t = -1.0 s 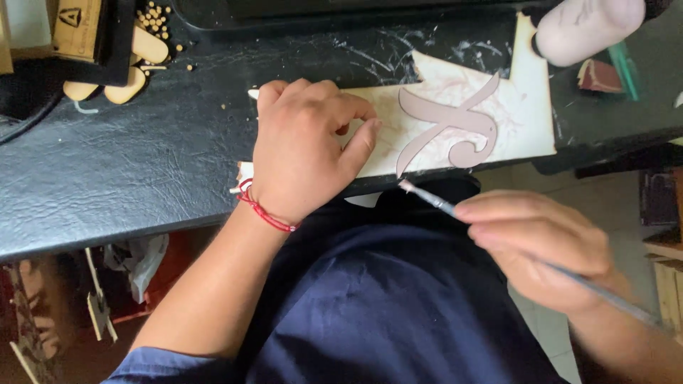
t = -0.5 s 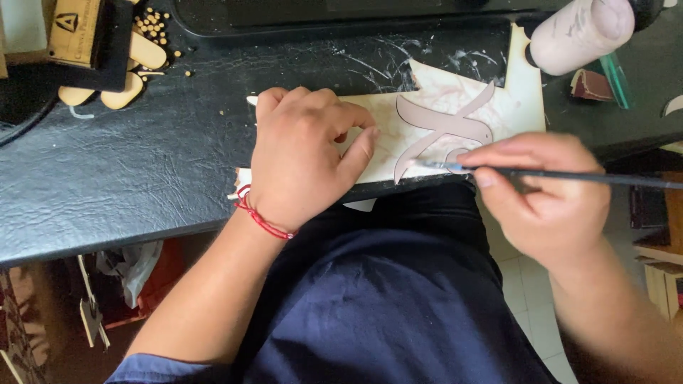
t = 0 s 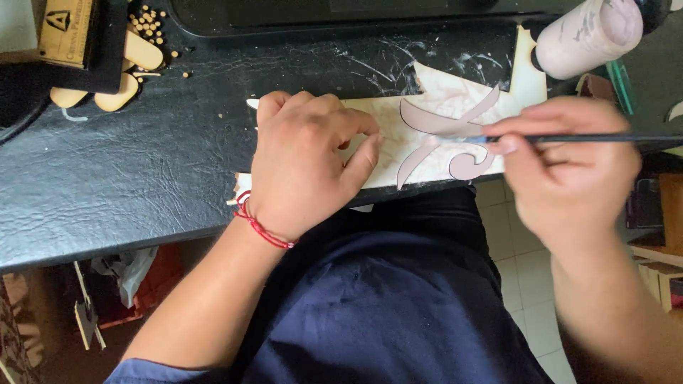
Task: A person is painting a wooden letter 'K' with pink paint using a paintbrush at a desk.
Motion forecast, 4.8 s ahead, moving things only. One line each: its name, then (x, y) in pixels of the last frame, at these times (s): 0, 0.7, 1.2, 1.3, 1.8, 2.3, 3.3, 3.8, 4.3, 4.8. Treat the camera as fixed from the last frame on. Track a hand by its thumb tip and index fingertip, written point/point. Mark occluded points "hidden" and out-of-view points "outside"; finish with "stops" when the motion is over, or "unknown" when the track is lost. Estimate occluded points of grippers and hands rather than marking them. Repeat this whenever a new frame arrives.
paintbrush with black handle: (566, 138) (600, 118) (600, 99) (583, 87) (637, 97) (682, 221) hidden hidden (554, 244) (644, 305)
pink wooden letter K: (448, 127) (448, 127) (448, 127) (448, 127) (448, 127) (448, 127) (456, 127) (452, 125) (483, 119) outside
left hand: (378, 136)/(375, 136) (379, 137)/(375, 138) (358, 142)/(368, 141) (363, 158)/(373, 144) (398, 197)/(390, 174) (413, 194)/(408, 167) (459, 136)/(449, 110) (456, 130)/(446, 114) (497, 126)/(480, 112) outside
right hand: (503, 129)/(519, 120) (538, 119)/(567, 94) (524, 98)/(551, 84) (504, 92)/(523, 87) (595, 86)/(608, 88) outside unknown

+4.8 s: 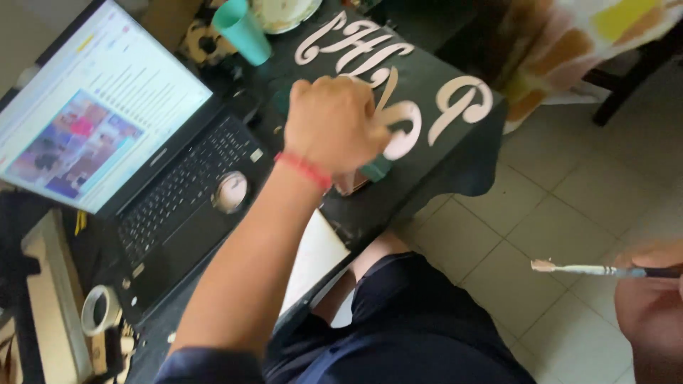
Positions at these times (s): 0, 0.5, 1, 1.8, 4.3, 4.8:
paintbrush with black handle: (646, 272) (662, 279) (636, 283) (629, 279) (536, 265) (556, 228)
pink wooden letter K: (388, 117) (423, 74) (414, 80) (428, 74) stops
unpainted wooden script letter: hidden hidden hidden hidden (249, 297) (240, 342)
left hand: (374, 123)/(361, 125) (420, 75)/(407, 75) (407, 78)/(398, 73) (425, 69)/(408, 66) (245, 308)/(276, 299) (214, 347)/(251, 344)
right hand: (655, 265)/(660, 266) (668, 273)/(657, 275) (639, 265)/(637, 289) (670, 279)/(631, 272) (544, 262)/(545, 251) (576, 219)/(554, 223)

